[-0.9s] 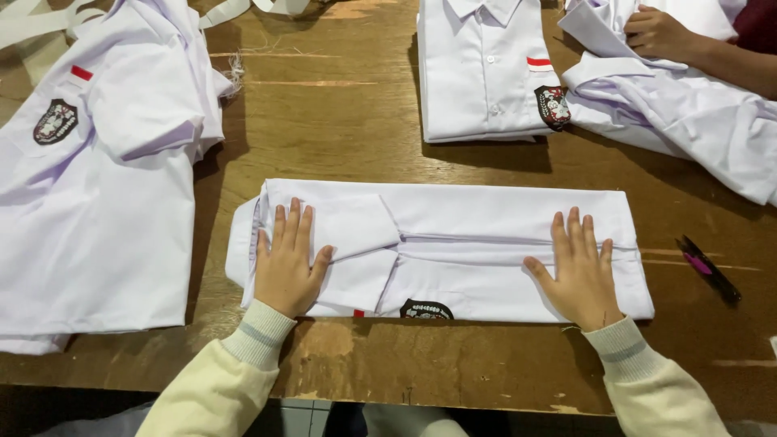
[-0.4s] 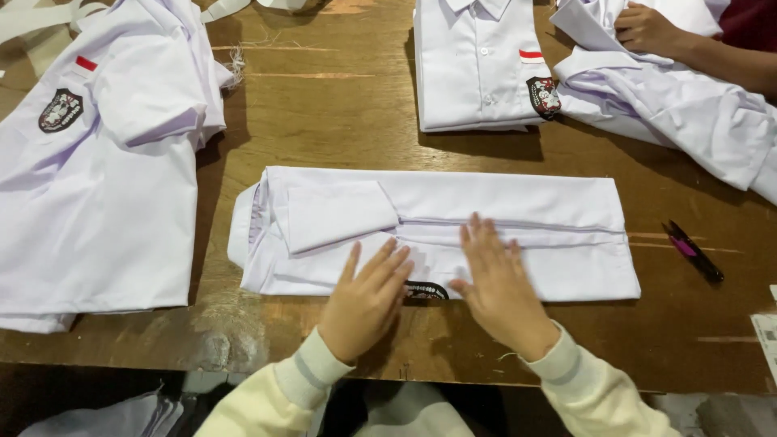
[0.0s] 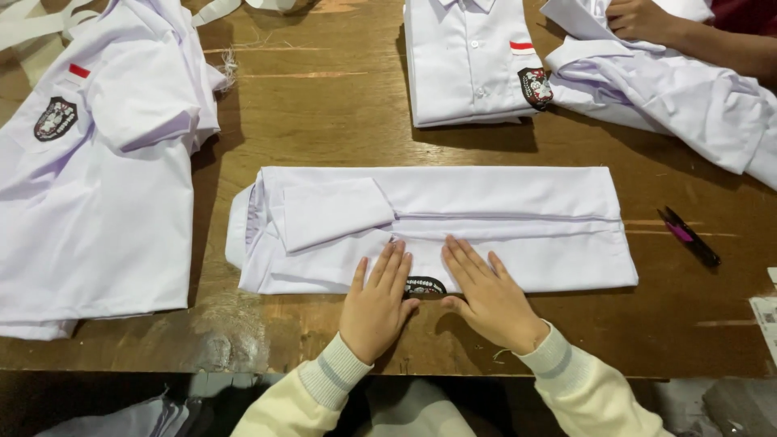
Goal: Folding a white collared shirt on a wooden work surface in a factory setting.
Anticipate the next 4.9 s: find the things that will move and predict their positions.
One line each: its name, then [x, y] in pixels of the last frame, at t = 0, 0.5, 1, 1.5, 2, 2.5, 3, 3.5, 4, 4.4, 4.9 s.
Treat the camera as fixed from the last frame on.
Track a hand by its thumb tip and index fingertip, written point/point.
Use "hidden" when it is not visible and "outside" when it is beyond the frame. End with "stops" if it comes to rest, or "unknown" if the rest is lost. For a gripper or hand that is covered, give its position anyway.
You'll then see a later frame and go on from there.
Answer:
left hand: [421, 300]/[409, 255] [415, 298]/[406, 254] [424, 302]/[410, 253] [405, 329]/[394, 285] [275, 280]/[282, 274] [245, 265]/[240, 270] [268, 182]/[262, 204] [268, 191]/[262, 199] [318, 192]/[302, 170] [332, 175]/[311, 147] [432, 138]/[446, 118]
right hand: [436, 303]/[440, 251] [589, 266]/[614, 233] [589, 261]/[616, 232] [591, 262]/[616, 233] [591, 262]/[616, 233] [592, 263]/[615, 234] [537, 206]/[569, 162] [535, 201]/[561, 180] [538, 201]/[560, 179] [568, 193]/[606, 175] [595, 200]/[620, 208]

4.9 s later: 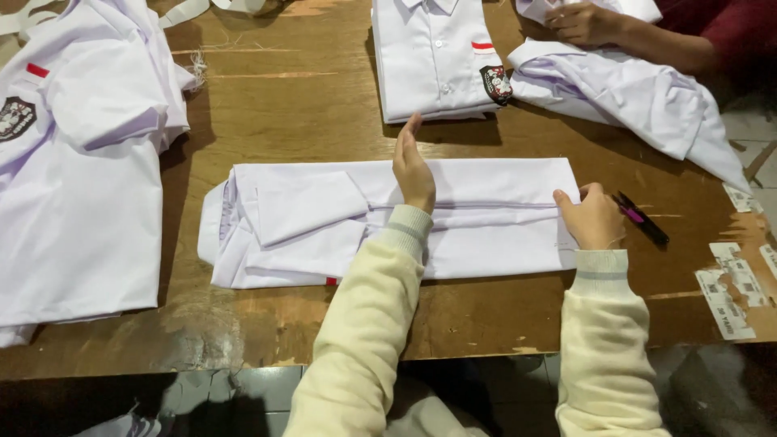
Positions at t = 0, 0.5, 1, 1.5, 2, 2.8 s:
white collared shirt with black crest: [396, 221] [398, 219] [399, 219] [403, 219] [406, 221] [415, 214]
left hand: [403, 135]/[415, 115] [395, 146]/[408, 129] [395, 146]/[407, 130] [396, 144]/[408, 126] [397, 146]/[409, 129] [432, 188]/[422, 167]
right hand: [558, 191]/[581, 198] [567, 190]/[583, 200] [567, 192]/[580, 198] [576, 189]/[571, 190] [579, 190]/[587, 171] [600, 165]/[612, 128]

